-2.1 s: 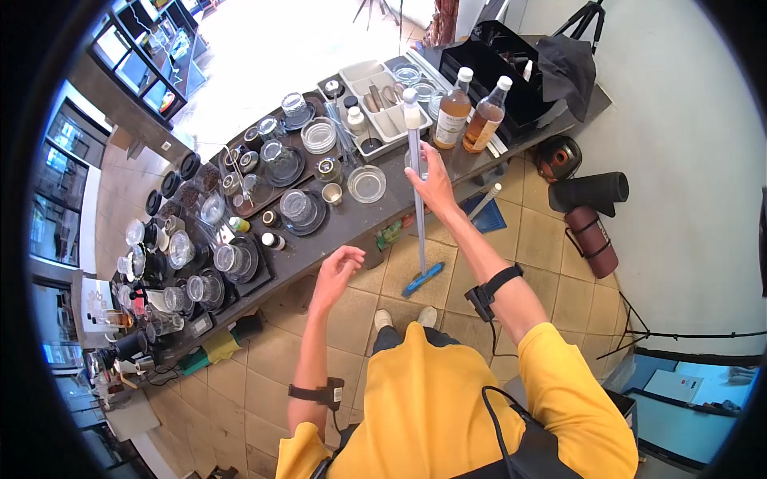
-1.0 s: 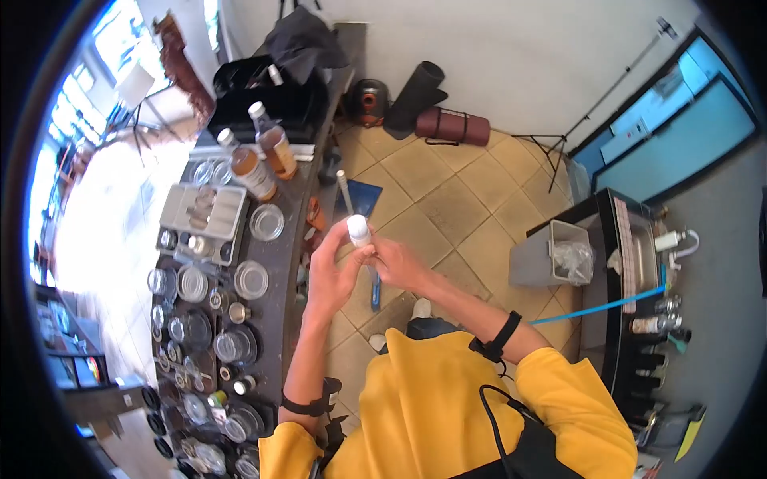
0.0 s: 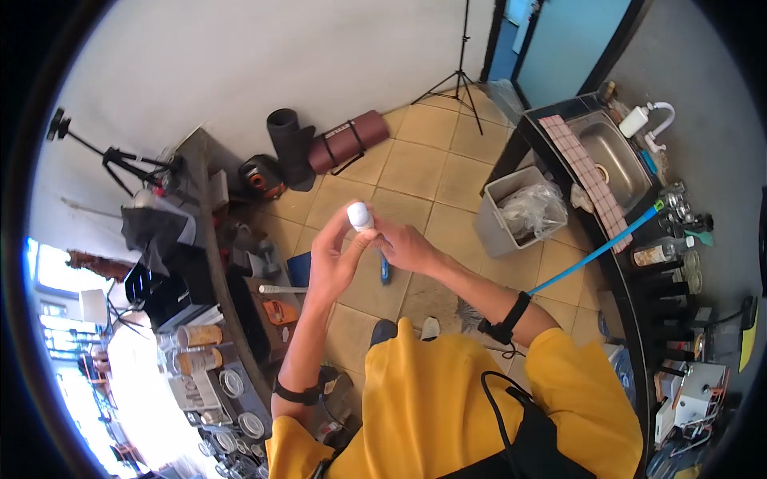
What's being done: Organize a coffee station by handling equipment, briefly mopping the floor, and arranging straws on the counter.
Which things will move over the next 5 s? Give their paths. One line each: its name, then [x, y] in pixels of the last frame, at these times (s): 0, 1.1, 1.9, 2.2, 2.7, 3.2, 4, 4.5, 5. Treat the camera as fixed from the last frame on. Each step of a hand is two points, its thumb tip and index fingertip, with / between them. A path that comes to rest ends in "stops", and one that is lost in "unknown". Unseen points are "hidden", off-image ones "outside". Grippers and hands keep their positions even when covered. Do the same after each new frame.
broom with lavender handle and blue head: [373, 237] [477, 80] [545, 96] [557, 108] [558, 112] [551, 111] stops
string mop with blue handle and green cap: [587, 260] [587, 260] [587, 260] [587, 260] [587, 260] [587, 260] [589, 260] [587, 270] [567, 222]
left hand: [373, 233]/[366, 208] [495, 36]/[500, 31] [544, 78]/[550, 77] [557, 88]/[563, 88] [559, 93]/[567, 92] [544, 82]/[547, 84] [556, 182]/[556, 188] [557, 205]/[560, 211] [495, 205]/[510, 210]
right hand: [373, 244]/[363, 213] [481, 57]/[487, 47] [553, 58]/[555, 54] [568, 69]/[572, 67] [575, 73]/[582, 73] [573, 143]/[579, 143] [643, 207]/[639, 217] [642, 216]/[632, 231] [634, 123]/[623, 144]

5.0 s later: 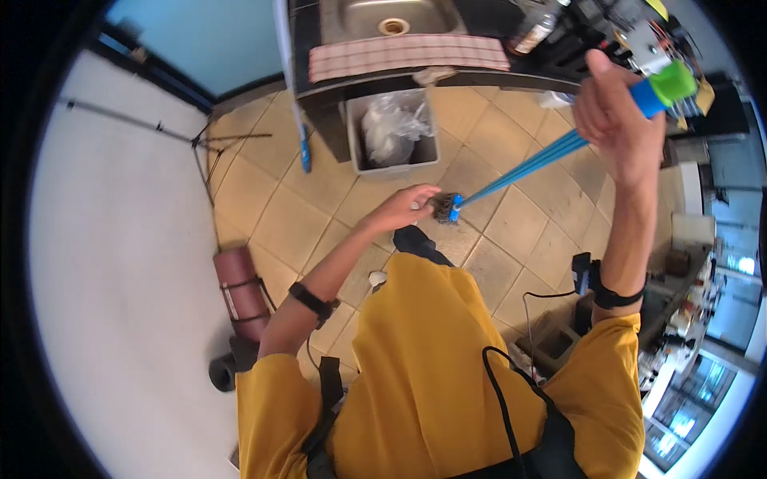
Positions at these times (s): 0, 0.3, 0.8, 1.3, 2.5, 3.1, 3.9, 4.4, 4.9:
string mop with blue handle and green cap: [527, 168] [485, 204] [363, 225] [276, 157] [273, 67] [286, 58] stops
left hand: [429, 211]/[438, 192] [436, 249]/[438, 212] [345, 255]/[340, 239] [264, 203]/[260, 193] [276, 98]/[279, 91] [288, 91]/[290, 82] [271, 109]/[274, 109] [313, 116]/[324, 115] [453, 163]/[460, 171]
right hand: [595, 51]/[612, 114] [670, 65]/[667, 226] unknown

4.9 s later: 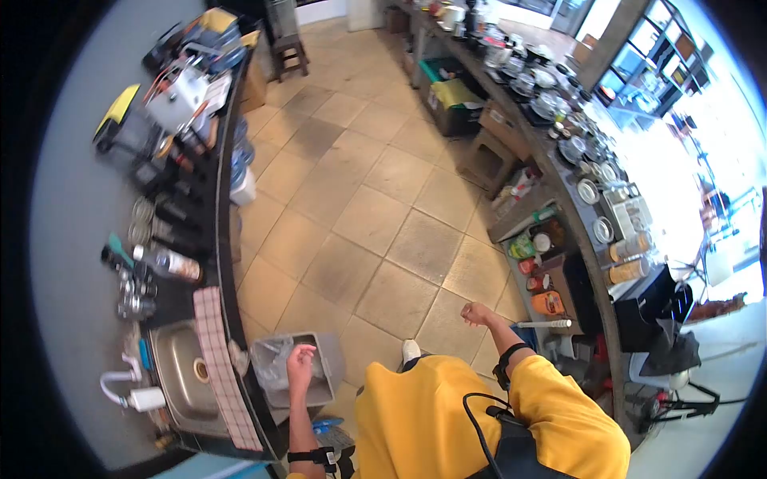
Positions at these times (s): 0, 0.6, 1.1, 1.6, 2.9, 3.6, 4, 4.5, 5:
left hand: [307, 356]/[313, 351] [320, 315]/[330, 313] [369, 225]/[376, 224] [441, 170]/[447, 172] [540, 149]/[533, 153] [545, 152]/[538, 155] stops
right hand: [461, 315]/[461, 317] [488, 289]/[488, 294] [502, 279]/[499, 284] [529, 269]/[524, 272] [620, 169]/[618, 177] [622, 170]/[621, 173] [625, 186]/[623, 189] [628, 173]/[627, 175] [608, 184]/[618, 187]

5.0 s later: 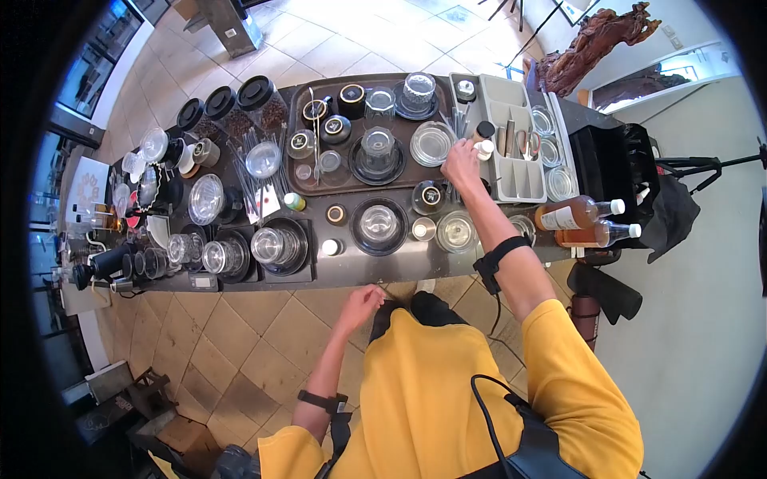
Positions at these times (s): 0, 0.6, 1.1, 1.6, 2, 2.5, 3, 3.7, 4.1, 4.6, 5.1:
large bundle of wrapped straws: [457, 139] [459, 137] [461, 138] [462, 132] [352, 173] [275, 290] [291, 276] [349, 244] [451, 244] [596, 257] [657, 234]
left hand: [378, 290]/[382, 297] [383, 286]/[386, 291] [382, 288]/[386, 292] [377, 271]/[386, 278] [327, 245]/[297, 204] [215, 273]/[198, 267] [230, 258]/[220, 250] [296, 201]/[298, 192] [405, 204]/[415, 223] [585, 223]/[578, 240] [632, 212]/[628, 214]
right hand: [450, 161]/[463, 142] [457, 157]/[469, 146] [462, 150]/[466, 156] [469, 155]/[476, 150] [375, 226]/[386, 214] [306, 321]/[311, 312] [319, 264]/[311, 284] [374, 250]/[373, 264] [492, 252]/[486, 251] [640, 268]/[638, 257] [689, 245]/[688, 239]

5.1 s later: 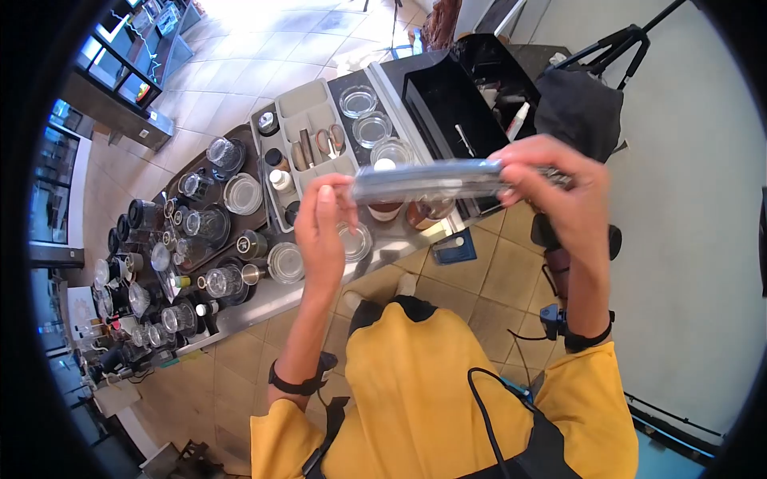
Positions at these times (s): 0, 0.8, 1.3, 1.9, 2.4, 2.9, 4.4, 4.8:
small bundle of wrapped straws: [267, 199] [267, 199] [267, 199] [267, 199] [267, 199] [267, 199] [178, 236] [182, 286]
left hand: [327, 189]/[352, 187] [354, 232]/[358, 206] [335, 235]/[339, 217] [283, 239]/[293, 228] [260, 248]/[264, 241] [241, 284]/[245, 278] [167, 273]/[165, 260] [148, 288]/[147, 280]
right hand: [509, 170]/[504, 160] [479, 45]/[483, 44] [468, 55]/[478, 60] [496, 72]/[524, 109] [234, 225]/[244, 222] [261, 176]/[257, 174] [195, 215]/[196, 207] [204, 288]/[207, 279]

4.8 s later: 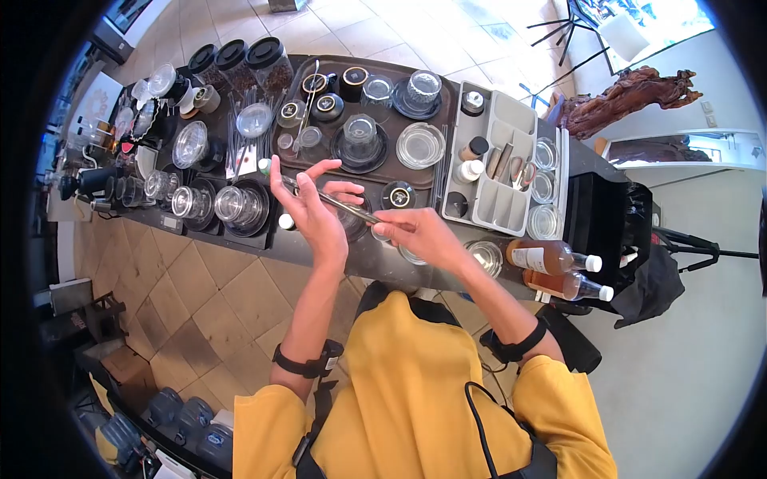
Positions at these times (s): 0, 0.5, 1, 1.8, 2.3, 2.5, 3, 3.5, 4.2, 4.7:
small bundle of wrapped straws: [342, 205] [383, 211] [393, 212] [381, 255] [379, 253] [381, 252] [382, 254] [381, 250] [379, 221] [372, 216]
few wrapped straws: [442, 174] [442, 174] [442, 174] [442, 174] [442, 174] [442, 174] [451, 146] [445, 139] [397, 166] [403, 215]
left hand: [299, 174]/[285, 155] [360, 187]/[361, 174] [363, 184]/[354, 168] [371, 211]/[367, 191] [373, 212]/[372, 192] [376, 211]/[375, 191] [378, 212]/[377, 194] [378, 208]/[377, 189] [354, 177]/[355, 166] [358, 172]/[350, 161]
right hand: [379, 230]/[375, 217] [397, 226]/[392, 225] [432, 215]/[414, 220] [426, 178]/[435, 172] [437, 169]/[440, 169] [438, 174]/[442, 170] [440, 170]/[444, 168] [442, 163]/[446, 162] [411, 239]/[420, 223] [394, 259]/[394, 238]

